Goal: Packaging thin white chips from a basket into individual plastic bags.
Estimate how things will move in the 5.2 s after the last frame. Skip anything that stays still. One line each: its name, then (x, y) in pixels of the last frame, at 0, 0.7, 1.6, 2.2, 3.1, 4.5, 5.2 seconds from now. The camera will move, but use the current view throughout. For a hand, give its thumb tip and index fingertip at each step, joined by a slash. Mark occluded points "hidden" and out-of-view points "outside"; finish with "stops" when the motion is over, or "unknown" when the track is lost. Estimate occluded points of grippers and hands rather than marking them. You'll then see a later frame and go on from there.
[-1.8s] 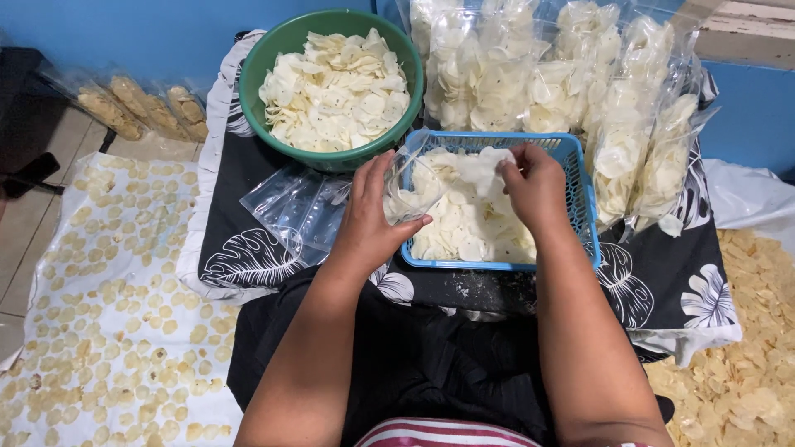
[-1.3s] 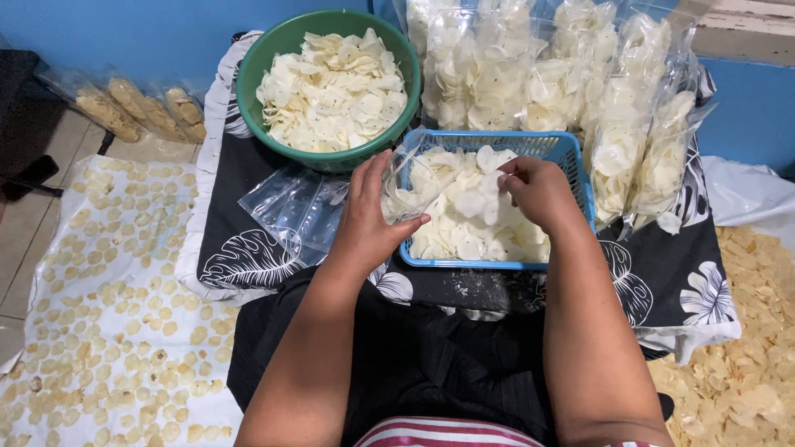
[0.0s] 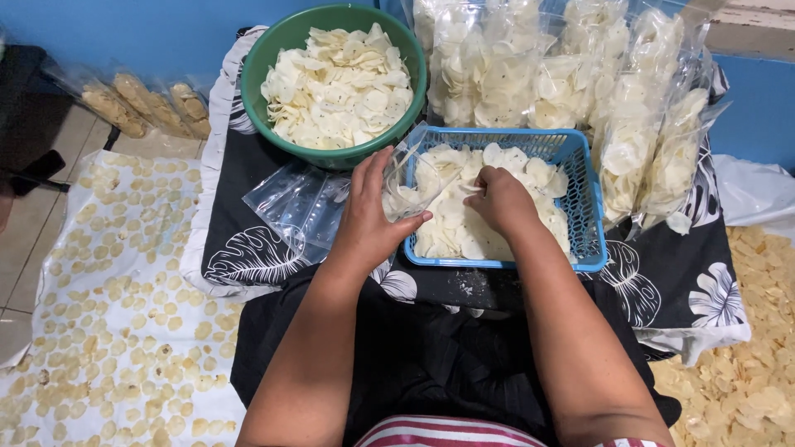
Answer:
small bunch of white chips: (476, 190) (479, 172) (480, 171) (483, 170) (483, 166) (493, 160) (495, 160)
right hand: (471, 203)/(480, 190) (491, 177)/(483, 164) (490, 176)/(485, 165) (487, 177)/(487, 164) (487, 180)/(487, 165) (490, 174)/(494, 159) (499, 177)/(498, 160)

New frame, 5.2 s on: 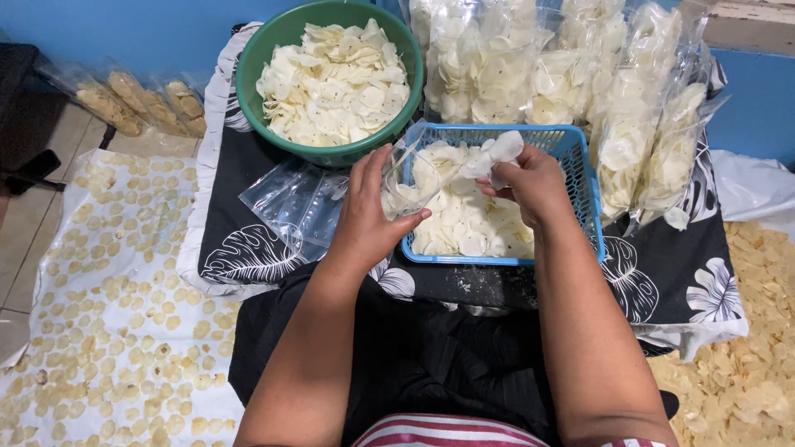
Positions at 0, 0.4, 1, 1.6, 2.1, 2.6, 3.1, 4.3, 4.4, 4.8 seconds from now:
clear plastic bag: (410, 180) (412, 182) (416, 183) (410, 179) (411, 180) (411, 180) (412, 180) (423, 188) (419, 186) (375, 168)
small stack of white chips: hidden hidden hidden hidden (492, 153) (490, 158) (491, 164) (422, 192) (416, 189) hidden
left hand: (430, 217)/(389, 148) (430, 220)/(393, 151) (434, 221)/(397, 151) (429, 216)/(390, 149) (430, 218)/(391, 150) (428, 218)/(390, 152) (429, 218)/(391, 151) (438, 231)/(406, 156) (437, 228)/(402, 151) (413, 198)/(354, 130)
right hand: (497, 173)/(496, 157) (512, 150)/(508, 138) (524, 149)/(518, 138) (493, 184)/(501, 178) (489, 161)/(494, 154) (486, 162)/(487, 158) (489, 163)/(487, 155) (460, 160)/(453, 150) (485, 148)/(477, 138) (544, 132)/(538, 123)

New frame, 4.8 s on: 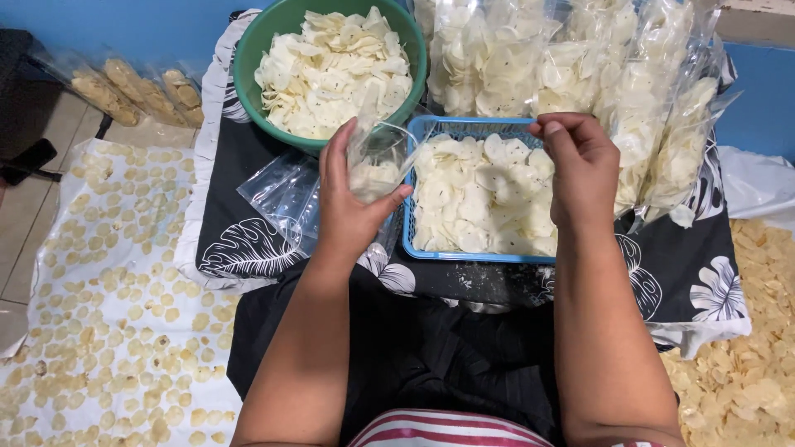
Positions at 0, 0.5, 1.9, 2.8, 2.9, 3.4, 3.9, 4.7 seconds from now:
clear plastic bag: (375, 161) (373, 156) (385, 166) (387, 168) (388, 169) (413, 178) (402, 173) (405, 173)
left hand: (414, 192)/(354, 121) (405, 181)/(344, 127) (416, 191)/(363, 132) (419, 189)/(367, 132) (420, 192)/(371, 134) (433, 217)/(400, 146) (427, 209)/(388, 142) (427, 210)/(390, 143)
right hand: (550, 125)/(543, 116) (469, 221)/(465, 181) (511, 200)/(504, 200) (494, 180)/(489, 177) (496, 175)/(491, 172) (478, 150)/(483, 133) (481, 198)/(478, 193) (490, 180)/(490, 175)

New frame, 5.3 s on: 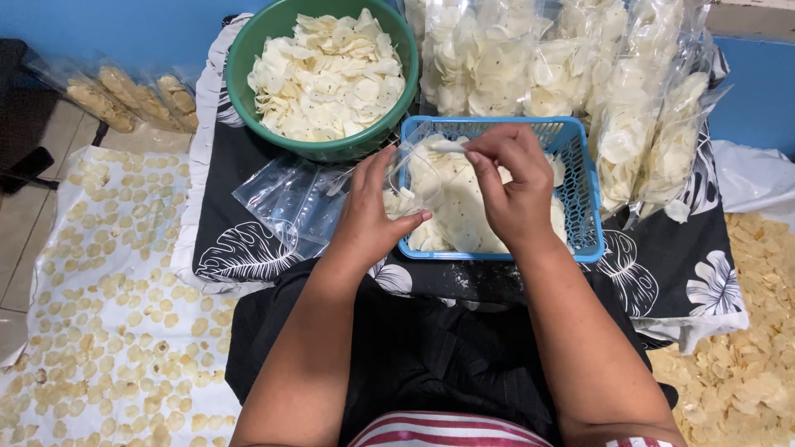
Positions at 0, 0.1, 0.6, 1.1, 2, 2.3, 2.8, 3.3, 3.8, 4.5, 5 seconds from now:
thin white chip: (450, 147) (430, 159) (399, 196) (396, 195) hidden hidden hidden hidden hidden hidden hidden
small bunch of white chips: hidden hidden hidden hidden (483, 151) (488, 131) (504, 130) (508, 133) (508, 137) stops
right hand: (470, 149)/(465, 148) (456, 157)/(445, 152) (491, 183)/(490, 183) (477, 210)/(479, 187) (501, 160)/(494, 128) (499, 148)/(512, 137) (502, 147)/(508, 126) (507, 144)/(506, 126) stops

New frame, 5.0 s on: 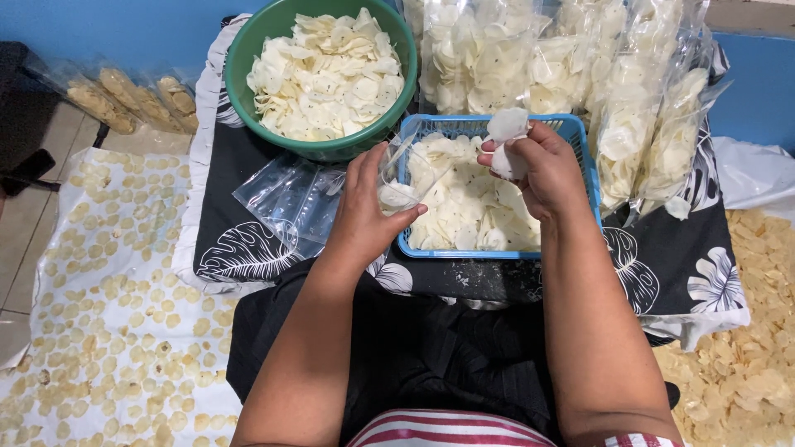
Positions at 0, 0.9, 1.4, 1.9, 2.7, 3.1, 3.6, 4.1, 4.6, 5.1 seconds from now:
clear plastic bag: (404, 178) (403, 178) (414, 186) (354, 154) (390, 172) (332, 147) (387, 164) (414, 182) (404, 174) (387, 165)
small bunch of white chips: (508, 140) (500, 151) (426, 177) hidden hidden hidden hidden hidden hidden hidden
round white chip: hidden hidden hidden hidden hidden hidden hidden (476, 140) (404, 183) (392, 170)
left hand: (423, 213)/(385, 146) (423, 213)/(385, 146) (429, 225)/(399, 152) (379, 173)/(306, 111) (415, 214)/(360, 123) (358, 167)/(296, 125) (409, 195)/(369, 134) (419, 219)/(399, 149) (417, 209)/(385, 143) (406, 196)/(365, 141)
right hand: (510, 146)/(505, 128) (503, 153)/(508, 124) (478, 163)/(477, 97) (451, 171)/(447, 139) (406, 235)/(403, 157) (511, 182)/(507, 164) (506, 206)/(504, 189) (462, 163)/(490, 114) (502, 140)/(496, 125) (491, 201)/(486, 199)

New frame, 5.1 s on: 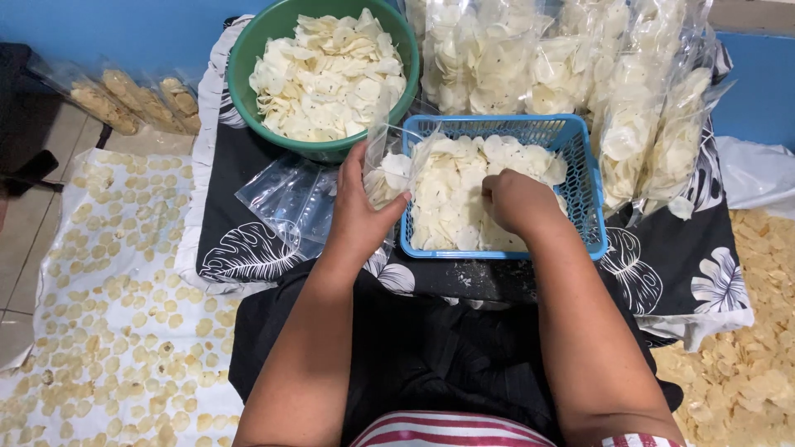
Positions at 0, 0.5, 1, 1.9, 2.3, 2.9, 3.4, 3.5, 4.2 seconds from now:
clear plastic bag: (389, 165) (417, 180) (428, 182) (433, 194) (431, 197) (420, 197) (412, 178) (413, 171) (469, 161)
left hand: (408, 196)/(366, 141) (417, 217)/(395, 147) (419, 220)/(402, 149) (429, 233)/(413, 149) (426, 230)/(424, 161) (356, 165)/(370, 156) (317, 158)/(334, 151) (322, 158)/(340, 149) (367, 156)/(359, 133)
right hand: (492, 201)/(488, 199) (501, 135)/(490, 135) (499, 143)/(480, 148) (443, 206)/(432, 213) (443, 213)/(449, 221) (457, 204)/(467, 215) (472, 184)/(472, 176) (476, 161)/(482, 154) (537, 144)/(535, 155)

